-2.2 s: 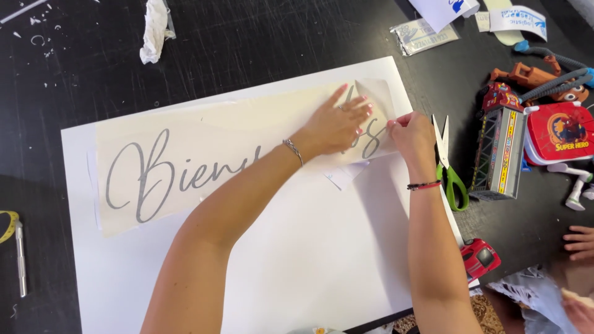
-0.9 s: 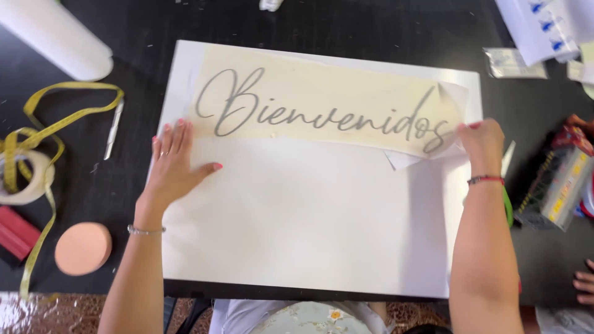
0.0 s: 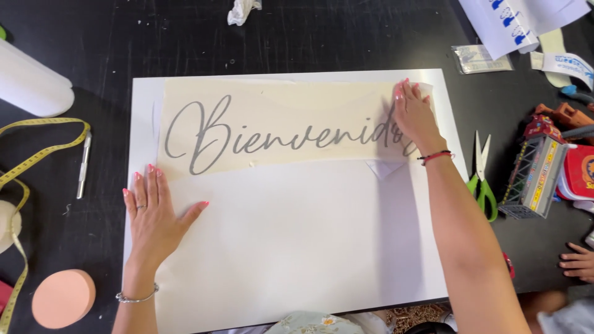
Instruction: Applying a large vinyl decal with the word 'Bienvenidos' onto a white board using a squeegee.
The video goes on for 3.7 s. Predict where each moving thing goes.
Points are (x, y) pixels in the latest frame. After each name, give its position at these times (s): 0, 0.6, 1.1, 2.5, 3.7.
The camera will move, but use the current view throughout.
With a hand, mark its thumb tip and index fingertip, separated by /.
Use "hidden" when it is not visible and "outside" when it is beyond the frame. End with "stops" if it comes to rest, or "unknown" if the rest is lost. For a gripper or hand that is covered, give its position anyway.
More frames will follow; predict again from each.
Bienvenidos decal on transfer tape: (293, 126) (294, 126) (299, 119) (300, 120) (296, 114)
long white backing paper strip: (383, 169) (378, 166) (375, 166) (373, 165) (370, 167)
left hand: (206, 201)/(160, 171) (208, 193)/(169, 161) (154, 163)/(140, 152) (167, 102)/(157, 96) (189, 62)/(189, 65)
right hand: (399, 95)/(397, 85) (381, 176)/(395, 164) (377, 177)/(385, 167) (378, 175)/(381, 168) (382, 180)/(376, 165)

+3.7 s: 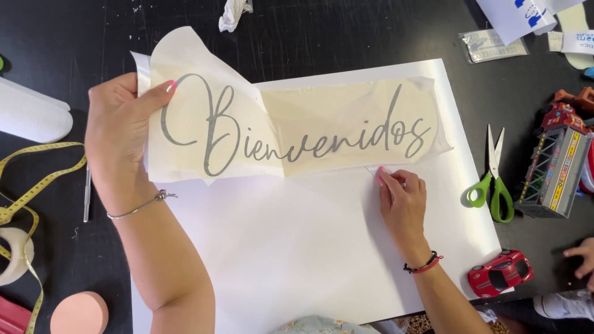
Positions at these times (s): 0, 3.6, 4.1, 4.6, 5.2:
Bienvenidos decal on transfer tape: (292, 125) (263, 100) (267, 122) (269, 123) (259, 131)
long white backing paper strip: (375, 171) (181, 191) (177, 220) stops
left hand: (176, 85)/(176, 88) (88, 45)/(87, 50) (117, 106)/(114, 110) (123, 124)/(129, 129) (121, 135)/(129, 140)
right hand: (388, 184)/(381, 168) (158, 221)/(171, 232) (271, 229)/(249, 228) outside outside

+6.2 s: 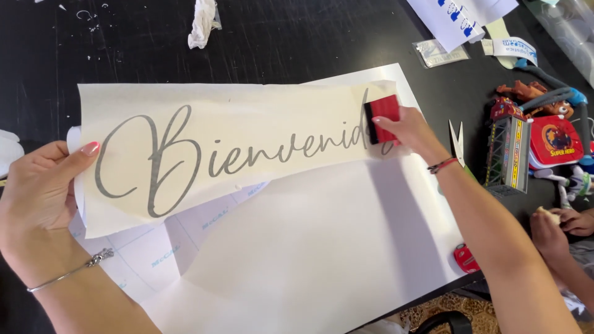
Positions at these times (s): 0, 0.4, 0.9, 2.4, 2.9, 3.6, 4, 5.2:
Bienvenidos decal on transfer tape: (246, 144) (252, 148) (258, 148) (257, 143) (252, 146) (256, 146) (248, 145) (323, 169)
red squeegee with black felt edge: (382, 120) (385, 113) (337, 131) (356, 130) (352, 118) (388, 116) (356, 137) (369, 161)
long white backing paper strip: (167, 249) (167, 249) (167, 249) (167, 249) (167, 249) (167, 249) (167, 249) (222, 173)
left hand: (97, 148)/(92, 151) (102, 154)/(93, 170) (105, 154)/(98, 170) (115, 154)/(92, 174) (109, 157)/(110, 163) (111, 151)/(104, 161) (116, 139)/(112, 138) (23, 233)/(23, 250)
right hand: (375, 119)/(399, 127) (375, 114)/(388, 125) (334, 127)/(355, 137) (351, 130)/(372, 138) (372, 129)/(366, 124) (397, 138)/(395, 135) (319, 163)/(329, 141) (367, 86)/(397, 117)

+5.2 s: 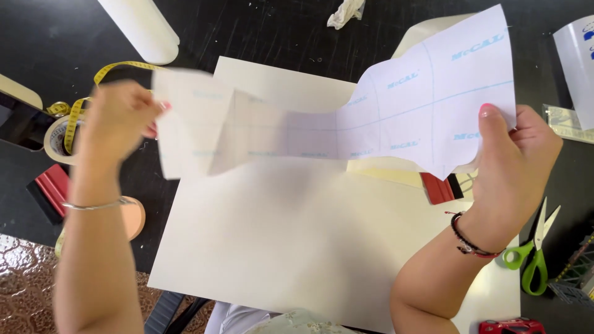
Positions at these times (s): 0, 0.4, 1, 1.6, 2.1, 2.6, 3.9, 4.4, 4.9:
Bienvenidos decal on transfer tape: (404, 169) (402, 161) (417, 131) (426, 142) (424, 141) (419, 139) (417, 137) (433, 164) (446, 150)
long white backing paper strip: (316, 133) (347, 83) (469, 91) outside outside hidden (428, 39) stops
small heart-shaped backing paper piece: hidden hidden (471, 142) (471, 142) (471, 142) (471, 142) (487, 143) (478, 131) (385, 52)
left hand: (168, 106)/(163, 117) outside unknown
right hand: (488, 112)/(504, 152) (496, 114)/(486, 119) (529, 119)/(511, 149) (558, 152)/(526, 139) (558, 175)/(524, 146) (533, 162)/(514, 145) (526, 154)/(515, 141) (533, 154)/(522, 143) (542, 150)/(529, 146)

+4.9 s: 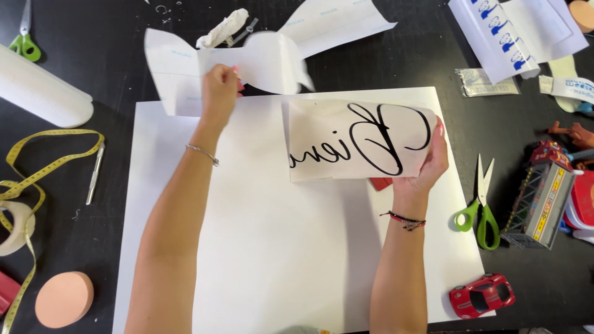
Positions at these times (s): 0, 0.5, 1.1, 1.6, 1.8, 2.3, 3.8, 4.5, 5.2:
Bienvenidos decal on transfer tape: (360, 141) (361, 142) (365, 142) (370, 145) (370, 143) (369, 141) (291, 138) stops
red squeegee with black felt edge: (381, 184) (381, 184) (381, 184) (381, 184) (381, 184) (381, 184) (381, 165) (359, 153) (389, 147)
small heart-shaped backing paper piece: (274, 63) (204, 29) (228, 80) (228, 80) (228, 80) (256, 48) (261, 49) stops
left hand: (234, 71)/(239, 79) (176, 45)/(162, 38) (220, 74)/(214, 54) (262, 102)/(219, 54) (256, 132)/(214, 89) (232, 72)/(222, 56) (157, 139)/(159, 137) (161, 142)/(162, 139) (161, 141)/(163, 141)
right hand: (439, 120)/(427, 119) (438, 125)/(410, 122) (437, 124)/(411, 122) (437, 125)/(413, 127) (436, 125)/(413, 123) (436, 124)/(406, 118) (369, 165)/(396, 158) (343, 151)/(365, 156) (413, 123)/(364, 132)

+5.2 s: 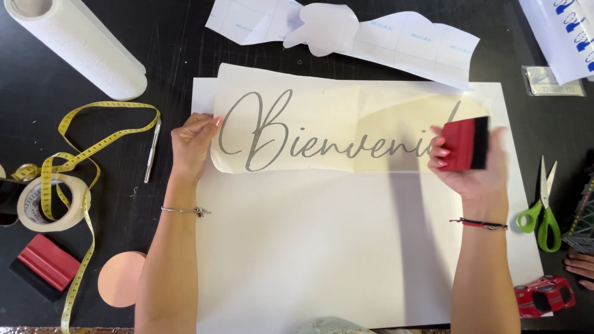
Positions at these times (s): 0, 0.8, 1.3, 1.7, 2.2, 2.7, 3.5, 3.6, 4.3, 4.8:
Bienvenidos decal on transfer tape: (355, 125) (355, 129) (355, 131) (355, 132) (358, 137) (356, 134) (348, 137) stops
red squeegee with black felt edge: (465, 144) (343, 142) (324, 138) (354, 140) (295, 130) (270, 120) (243, 149) (266, 126) (399, 140) (463, 148)
left hand: (220, 122)/(223, 123) (221, 125)/(223, 127) (223, 126)/(226, 127) (224, 127)/(226, 131) (225, 128)/(226, 129) (207, 117)/(226, 134) (175, 114)/(203, 110) (166, 117)/(196, 109) (189, 111)/(208, 112) (207, 169)/(203, 153)
right hand: (499, 121)/(437, 127) (343, 139)/(348, 136) (321, 138)/(326, 138) (347, 138)/(353, 142) (283, 127)/(294, 136) (263, 123)/(276, 128) (232, 148)/(248, 150) (251, 132)/(266, 134) (396, 142)/(404, 144) (464, 147)/(479, 159)

